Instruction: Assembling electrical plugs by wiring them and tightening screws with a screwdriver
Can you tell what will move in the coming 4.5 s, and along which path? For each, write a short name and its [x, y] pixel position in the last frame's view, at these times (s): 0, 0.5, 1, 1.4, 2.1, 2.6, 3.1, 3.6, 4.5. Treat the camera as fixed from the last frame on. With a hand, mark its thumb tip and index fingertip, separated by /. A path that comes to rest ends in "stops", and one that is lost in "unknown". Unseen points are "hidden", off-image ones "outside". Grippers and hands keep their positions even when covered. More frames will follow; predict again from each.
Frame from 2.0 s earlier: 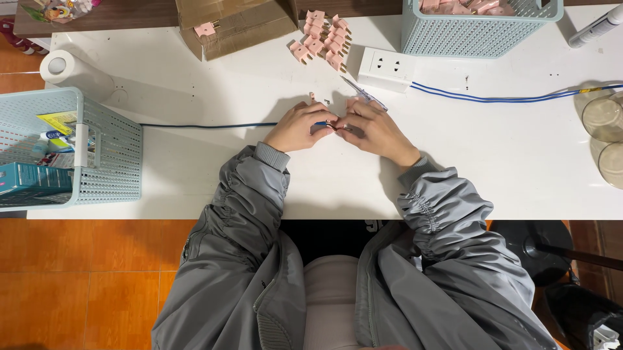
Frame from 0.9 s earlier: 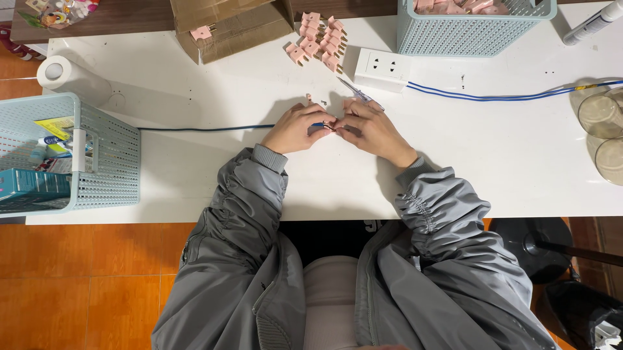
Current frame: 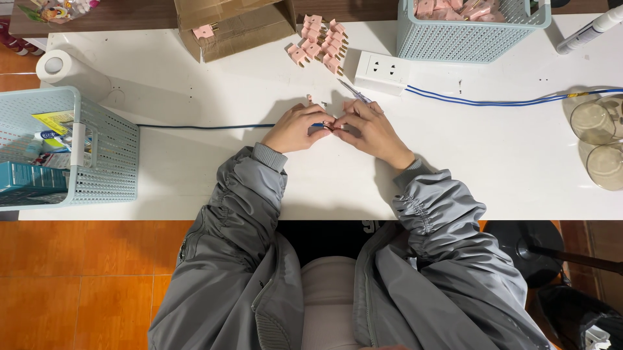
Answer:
left hand: [328, 133]/[333, 123] [329, 133]/[335, 123] [328, 132]/[339, 107] [328, 133]/[338, 108] [328, 132]/[339, 110] [328, 132]/[339, 110] [328, 133]/[338, 110] [329, 132]/[339, 110] [328, 101]/[326, 85]
right hand: [335, 133]/[338, 127] [334, 131]/[339, 126] [336, 132]/[338, 127] [333, 132]/[341, 125] [335, 131]/[342, 127] [336, 133]/[338, 129] [334, 133]/[339, 125] [336, 131]/[339, 127] [372, 94]/[375, 85]

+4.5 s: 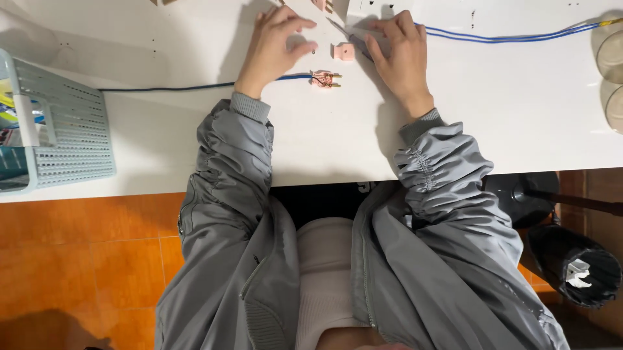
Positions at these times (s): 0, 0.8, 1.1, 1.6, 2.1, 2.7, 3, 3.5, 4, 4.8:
clear-handled screwdriver: [358, 43] [360, 40] [378, 31] [365, 36] [353, 37] [335, 57] [331, 57] [322, 51] [324, 62] [328, 58]
left hand: [317, 47]/[313, 27] [307, 66]/[302, 57] [325, 88]/[322, 71] [326, 88]/[327, 78] [327, 94]/[329, 78] [329, 92]/[319, 82] [328, 92]/[319, 83] [326, 91]/[313, 81] stops
right hand: [368, 36]/[371, 24] [369, 50]/[377, 46] [377, 30]/[392, 36] [375, 38]/[384, 9] [363, 41]/[372, 4] [346, 54]/[341, 50] [342, 59]/[342, 36] [331, 57]/[325, 32] [330, 75]/[329, 58] [326, 73]/[324, 46]

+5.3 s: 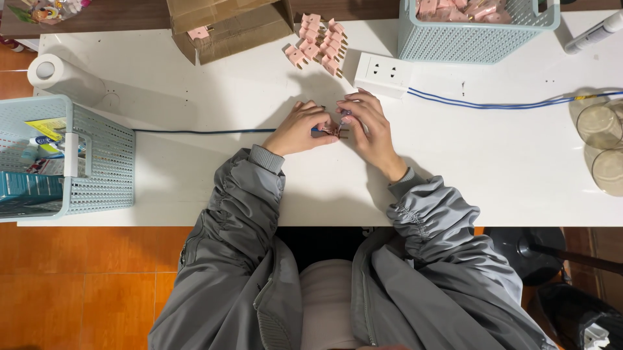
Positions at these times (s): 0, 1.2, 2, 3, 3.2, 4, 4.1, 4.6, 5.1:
pink two-pin plug body: [333, 132] [335, 131] [334, 132] [339, 116] [344, 113] [307, 73] [309, 73] [328, 90] [326, 90]
pink plug cover: hidden [336, 128] [335, 130] [338, 115] [343, 111] [308, 73] [309, 73] [328, 90] [326, 90]
clear-handled screwdriver: [344, 117] [357, 124] [352, 128] [358, 116] [363, 113] [350, 100] [346, 99] [352, 104] [350, 106]
left hand: [336, 141]/[319, 133] [323, 112]/[326, 113] [334, 124]/[331, 120] [333, 116]/[339, 109] [339, 121]/[340, 109] [305, 82]/[307, 76] [306, 84]/[308, 78] [324, 100]/[330, 89] [320, 96]/[325, 93]
right hand: [344, 117]/[339, 103] [335, 136]/[344, 123] [331, 138]/[341, 127] [334, 124]/[343, 110] [335, 121]/[345, 108] [334, 98]/[330, 96] [331, 98]/[328, 97] [326, 100]/[328, 100] [325, 99]/[326, 96]

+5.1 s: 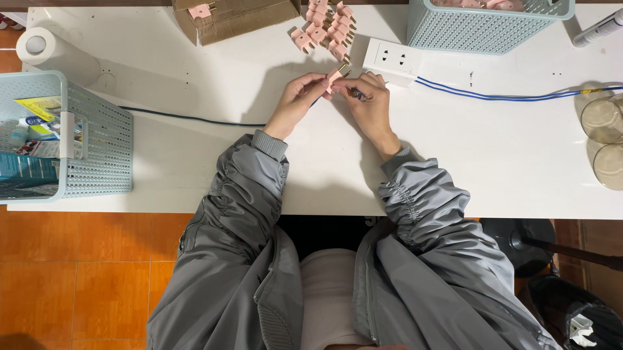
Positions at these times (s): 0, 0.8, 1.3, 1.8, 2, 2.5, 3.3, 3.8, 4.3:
pink two-pin plug body: [335, 77] [334, 78] [336, 85] [317, 64] [318, 65] [324, 70] [332, 72] stops
pink plug cover: [335, 77] [334, 78] [336, 85] [317, 64] [318, 65] [324, 70] [333, 73] stops
clear-handled screwdriver: [359, 94] [359, 95] [371, 79] [374, 78] [360, 82] [358, 89] stops
left hand: [328, 83]/[333, 80] [328, 84]/[333, 80] [329, 87]/[333, 81] [309, 71]/[312, 63] [311, 74]/[314, 63] [316, 76]/[318, 69] [333, 84]/[327, 74] stops
right hand: [333, 86]/[335, 84] [335, 87]/[336, 84] [348, 80]/[359, 64] [375, 78]/[389, 80] [363, 87]/[360, 76] [358, 92]/[358, 82] [360, 90]/[368, 87] [355, 93]/[366, 89] [356, 92]/[365, 88]

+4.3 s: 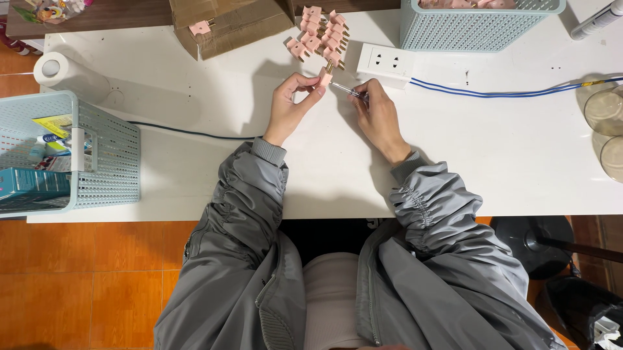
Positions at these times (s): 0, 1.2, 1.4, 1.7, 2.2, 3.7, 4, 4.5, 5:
pink two-pin plug body: [325, 78] [324, 77] [320, 74] [319, 75] [319, 76] [326, 91] [322, 107] [331, 107] [329, 113]
pink plug cover: [326, 79] [325, 78] [321, 74] [320, 75] [319, 76] [327, 91] [322, 107] [332, 107] hidden
clear-handled screwdriver: [355, 93] [354, 90] [351, 93] [344, 92] [344, 92] hidden [343, 93] [343, 93] hidden
white socket box with blue wires: [385, 64] [385, 64] [385, 64] [385, 64] [385, 64] [345, 105] [338, 118] stops
dark blue cable: [221, 137] [220, 137] [220, 137] [221, 137] [223, 142] [222, 118] [222, 110] [228, 119] [224, 124]
left hand: [326, 89]/[319, 80] [325, 88]/[318, 79] [320, 86]/[314, 78] [318, 84]/[316, 78] [310, 84]/[310, 78] [317, 98]/[323, 91] [310, 99]/[322, 110] [339, 118]/[333, 97] [358, 130]/[359, 83]
right hand: [350, 97]/[359, 92] [352, 93]/[356, 90] [348, 96]/[355, 90] [345, 97]/[348, 98] [344, 96]/[346, 96] [337, 126]/[350, 84] [331, 136]/[339, 96] [331, 137]/[333, 100] [332, 136]/[332, 108]

